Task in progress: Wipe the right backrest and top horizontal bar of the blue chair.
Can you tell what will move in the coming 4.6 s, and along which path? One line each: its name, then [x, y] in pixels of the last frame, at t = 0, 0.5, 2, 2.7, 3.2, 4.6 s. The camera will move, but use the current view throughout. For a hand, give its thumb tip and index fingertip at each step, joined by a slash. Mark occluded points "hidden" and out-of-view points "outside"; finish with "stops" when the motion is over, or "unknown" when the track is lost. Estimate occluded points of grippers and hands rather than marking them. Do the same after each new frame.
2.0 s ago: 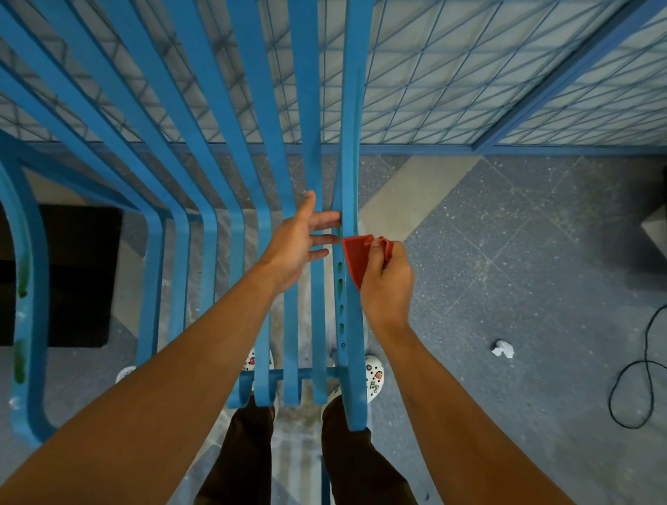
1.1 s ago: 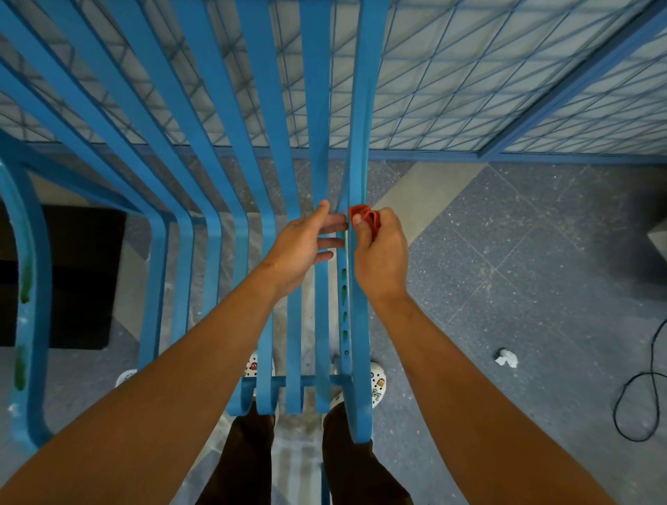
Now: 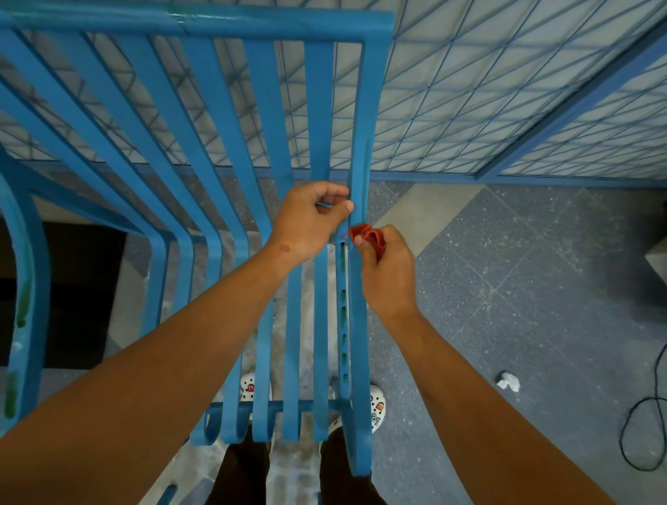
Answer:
red cleaning cloth: [369, 238] [369, 259] [380, 205] [382, 174] [402, 39] [353, 33]
left hand: [348, 204]/[349, 194] [354, 189]/[350, 184] [349, 133]/[364, 147] [337, 124]/[364, 147] [357, 156]/[359, 142] [158, 22]/outside
right hand: [361, 237]/[366, 244] [359, 255]/[366, 264] [366, 200]/[380, 208] [368, 166]/[385, 173] [369, 42]/outside [331, 34]/[340, 19]

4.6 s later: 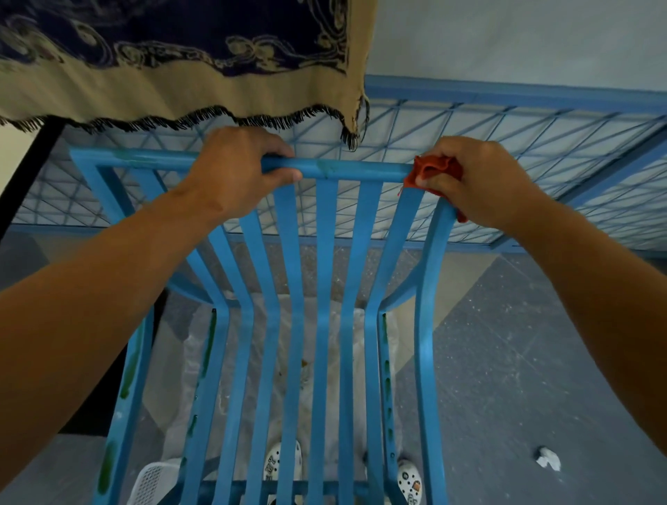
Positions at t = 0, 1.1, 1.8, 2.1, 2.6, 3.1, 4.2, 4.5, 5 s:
red cleaning cloth: [436, 175] [387, 189] [365, 203] [311, 199] [316, 201] [274, 198] [258, 202] [208, 196] [227, 197]
left hand: [299, 168]/[292, 150] [379, 197]/[371, 151] [347, 188]/[345, 160] [294, 179]/[286, 155] [303, 179]/[301, 157] [263, 173]/[256, 151] [247, 175]/[244, 153] [188, 167]/[184, 146] [218, 172]/[213, 148]
right hand: [421, 176]/[424, 164] [408, 177]/[398, 121] [419, 173]/[420, 160] [408, 172]/[406, 162] [368, 170]/[363, 156] [363, 170]/[362, 157] [352, 169]/[353, 156] [353, 167]/[356, 156] [342, 168]/[345, 157]

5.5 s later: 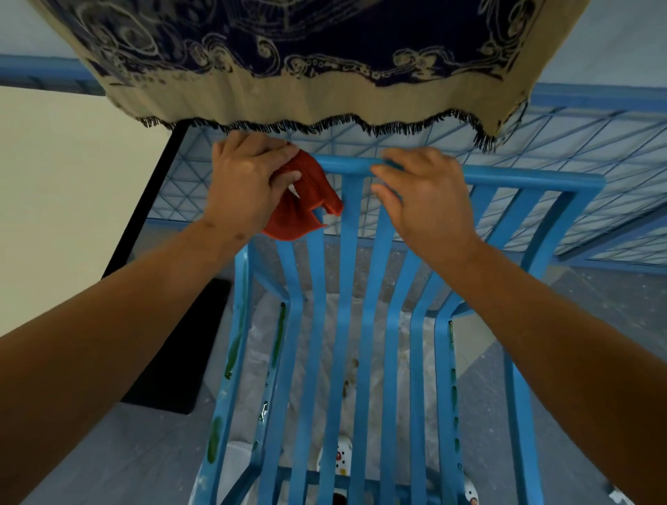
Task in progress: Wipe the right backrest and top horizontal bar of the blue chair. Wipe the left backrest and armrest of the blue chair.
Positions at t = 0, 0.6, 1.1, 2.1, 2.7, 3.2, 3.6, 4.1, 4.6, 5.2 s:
red cleaning cloth: [301, 198] [279, 196] [280, 188] [246, 180] [264, 239] [309, 292] [278, 221] [231, 200] [237, 239] [238, 262]
left hand: [293, 169]/[288, 146] [267, 167]/[262, 144] [275, 163]/[273, 144] [220, 155]/[219, 143] [252, 222]/[243, 219] [281, 289]/[292, 276] [214, 293]/[220, 282] [229, 279]/[234, 260] [223, 273]/[233, 263] [212, 277]/[236, 278]
right hand: [378, 186]/[379, 171] [364, 165]/[364, 159] [364, 165]/[363, 160] [365, 164]/[367, 158] [338, 225]/[340, 195] [300, 304]/[304, 259] [275, 236]/[269, 200] [238, 219]/[230, 191] [229, 252]/[235, 230] [234, 269]/[238, 247]

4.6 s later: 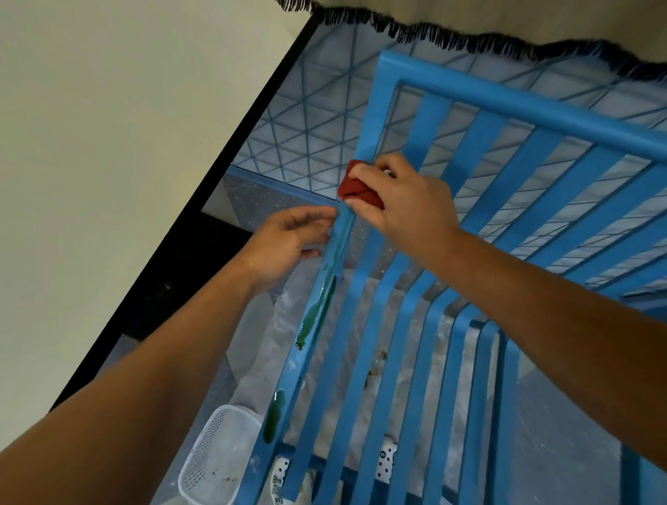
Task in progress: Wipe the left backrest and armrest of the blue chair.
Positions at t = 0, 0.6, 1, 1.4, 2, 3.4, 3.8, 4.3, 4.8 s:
red cleaning cloth: [359, 185] [344, 214] [364, 161] [327, 276] [320, 264] [365, 97] [328, 257] [328, 254] [312, 337]
left hand: [326, 223]/[338, 214] [315, 224]/[333, 234] [276, 225]/[326, 250] [268, 248]/[320, 274] [258, 274]/[309, 302] [283, 190]/[334, 222] [263, 238]/[319, 270] [261, 280]/[306, 313] [248, 297]/[302, 324]
right hand: [347, 199]/[355, 173] [339, 221]/[347, 197] [359, 174]/[364, 144] [326, 288]/[329, 265] [324, 273]/[330, 256] [358, 113]/[371, 82] [324, 262]/[325, 240] [328, 260]/[330, 238] [305, 344]/[307, 322]

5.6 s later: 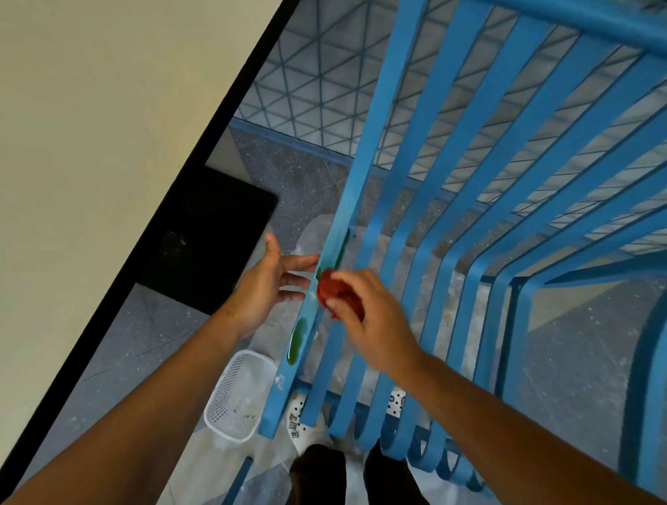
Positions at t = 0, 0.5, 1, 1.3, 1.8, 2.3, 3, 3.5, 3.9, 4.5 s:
red cleaning cloth: [338, 293] [329, 234] [326, 254] [322, 246] [327, 253] [311, 303] [313, 294] [326, 259] [316, 296] [335, 304]
left hand: [271, 232]/[322, 260] [267, 234]/[320, 262] [249, 258]/[312, 287] [243, 272]/[306, 300] [247, 271]/[306, 299] [245, 272]/[304, 302] [243, 276]/[304, 303] [254, 272]/[308, 299] [249, 277]/[309, 303] [255, 313]/[311, 308]
right hand: [331, 301]/[332, 272] [332, 241]/[331, 221] [326, 260]/[328, 239] [325, 251]/[324, 233] [329, 258]/[328, 240] [314, 315]/[311, 293] [316, 306]/[314, 282] [324, 262]/[322, 243] [309, 299]/[304, 277] [314, 303]/[313, 283]

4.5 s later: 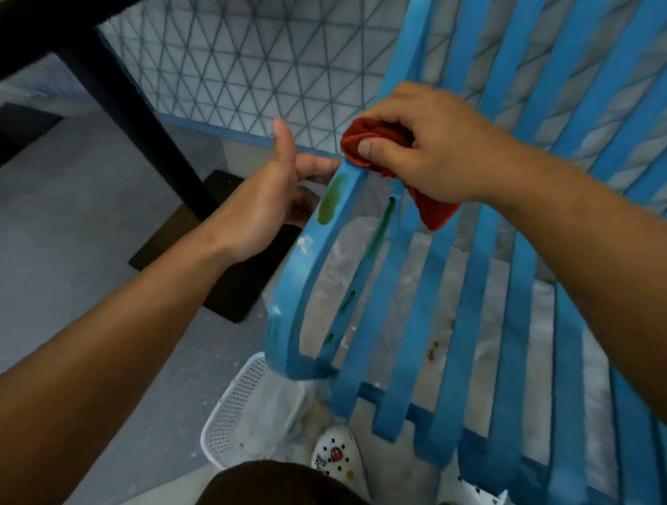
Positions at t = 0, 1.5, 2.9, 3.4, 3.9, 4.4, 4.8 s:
red cleaning cloth: [388, 156] [367, 211] [355, 217] [364, 202] [381, 241] [391, 120] [345, 138]
left hand: [277, 120]/[354, 174] [249, 125]/[332, 203] [225, 151]/[318, 228] [225, 153]/[321, 228] [276, 164]/[295, 161] [388, 133]/[392, 19] [329, 113]/[309, 118]
right hand: [360, 138]/[358, 129] [338, 178]/[337, 165] [327, 195]/[325, 179] [331, 174]/[336, 164] [357, 158]/[387, 144] [395, 25]/[390, 56] [386, 127]/[384, 102]

